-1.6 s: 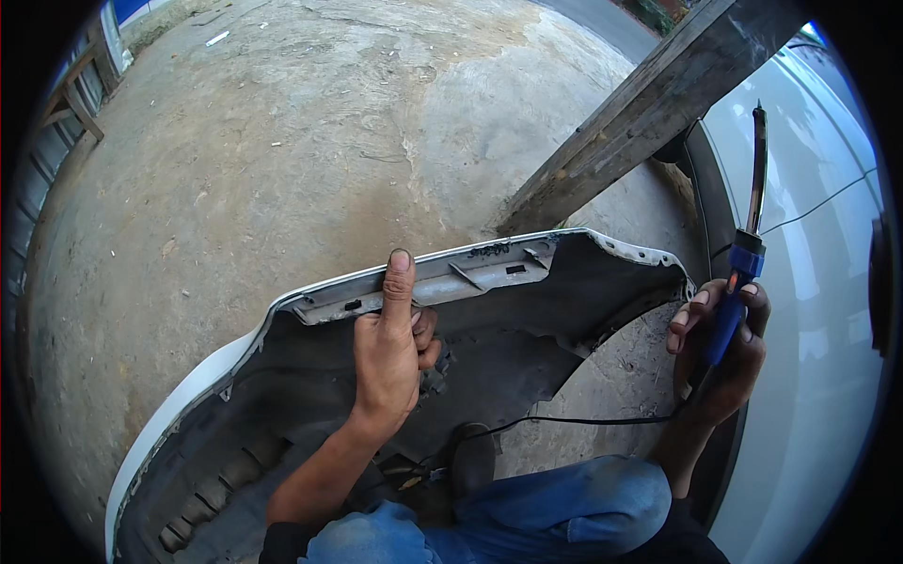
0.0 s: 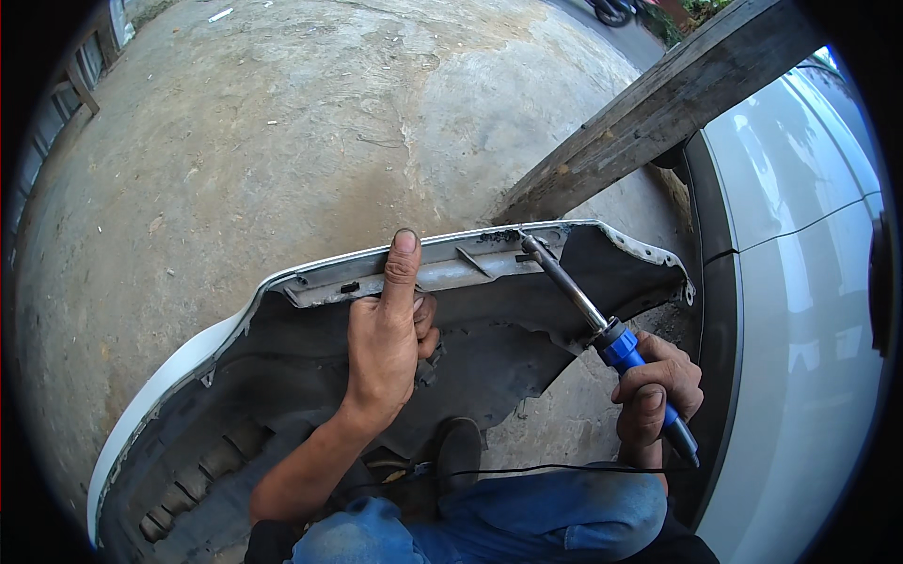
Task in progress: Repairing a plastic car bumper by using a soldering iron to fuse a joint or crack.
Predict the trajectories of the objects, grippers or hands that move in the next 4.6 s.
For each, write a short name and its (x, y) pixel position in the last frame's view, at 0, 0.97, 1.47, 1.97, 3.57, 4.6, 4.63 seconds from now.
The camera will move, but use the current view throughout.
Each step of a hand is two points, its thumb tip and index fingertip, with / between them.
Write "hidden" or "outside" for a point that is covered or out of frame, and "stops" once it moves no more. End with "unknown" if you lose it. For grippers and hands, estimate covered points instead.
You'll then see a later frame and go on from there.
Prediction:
blue-handled soldering iron: (614, 343) (619, 338) (617, 340) (618, 342) (640, 341) hidden hidden
left hand: (405, 237)/(407, 298) (405, 237)/(407, 300) (399, 235)/(436, 299) (452, 266)/(485, 278) (441, 233)/(493, 266) (450, 229)/(489, 250) (450, 229)/(489, 250)
right hand: (643, 392)/(618, 382) (663, 378)/(628, 377) (653, 380)/(625, 381) (650, 382)/(622, 382) (691, 386)/(644, 382) unknown

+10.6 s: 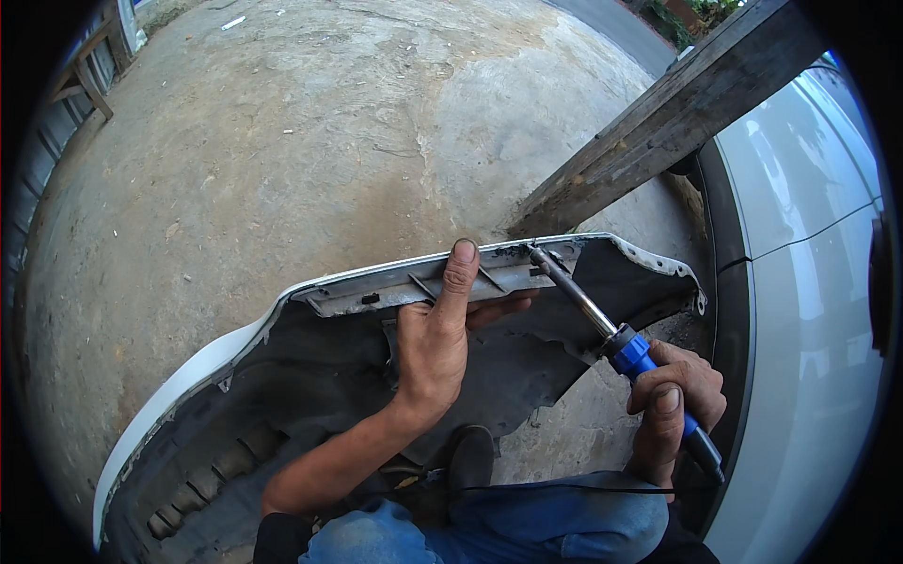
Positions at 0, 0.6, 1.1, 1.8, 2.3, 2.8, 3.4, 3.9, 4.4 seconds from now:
right hand: (673, 396)/(637, 393) (644, 397)/(625, 392) (646, 395)/(625, 389) (664, 399)/(628, 398) (646, 398)/(625, 388) (644, 400)/(620, 390) (646, 401)/(622, 388) (642, 409)/(621, 394) (643, 409)/(620, 394)

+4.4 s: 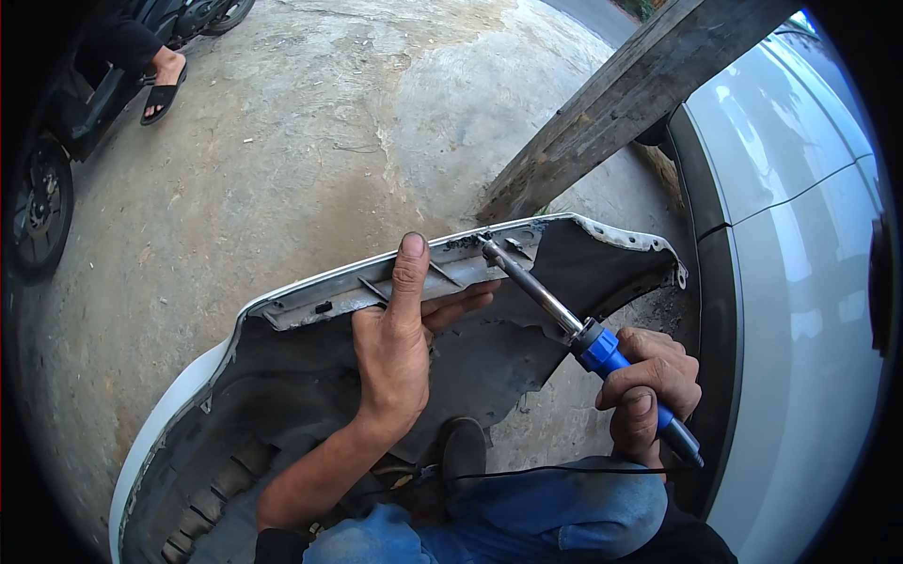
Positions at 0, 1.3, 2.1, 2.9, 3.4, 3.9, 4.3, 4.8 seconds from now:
blue-handled soldering iron: (595, 347) (597, 346) (599, 346) (598, 340) (611, 326) (623, 308) (624, 299) (625, 296)
right hand: (623, 398)/(598, 383) (621, 397)/(603, 386) (619, 393)/(601, 385) (622, 390)/(602, 380) (650, 368)/(624, 372) (686, 331)/(643, 349) (692, 317)/(644, 338) (701, 308)/(651, 337)

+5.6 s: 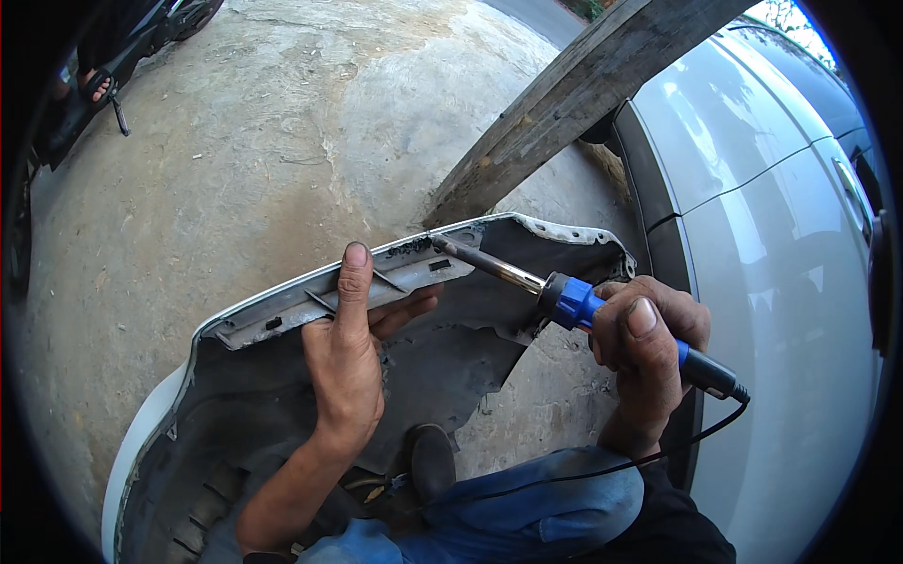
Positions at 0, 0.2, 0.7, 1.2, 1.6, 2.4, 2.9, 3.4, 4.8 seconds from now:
blue-handled soldering iron: (569, 302) (572, 307) (583, 315) (567, 320) (569, 324) (565, 325) (558, 326) (555, 329) (552, 331)
right hand: (641, 315)/(592, 338) (645, 327)/(593, 342) (654, 343)/(604, 348) (635, 345)/(587, 352) (631, 351)/(585, 358) (627, 353)/(583, 361) (606, 362)/(575, 367) (601, 364)/(571, 367) (592, 368)/(568, 369)

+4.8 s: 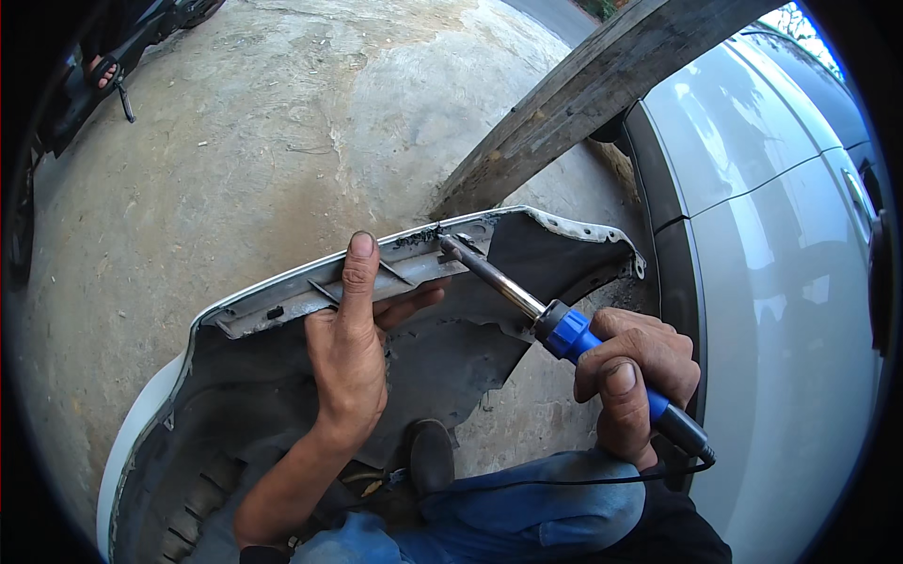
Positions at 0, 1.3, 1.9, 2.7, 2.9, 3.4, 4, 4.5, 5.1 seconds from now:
blue-handled soldering iron: (563, 330) (566, 327) (560, 328) (563, 325) (561, 325) (581, 292) (591, 298) (572, 306) (564, 311)
right hand: (603, 370)/(578, 370) (611, 369)/(582, 369) (602, 371)/(573, 369) (610, 366)/(578, 366) (609, 368)/(577, 368) (662, 305)/(605, 323) (672, 297)/(625, 329) (654, 317)/(600, 334) (645, 329)/(591, 340)

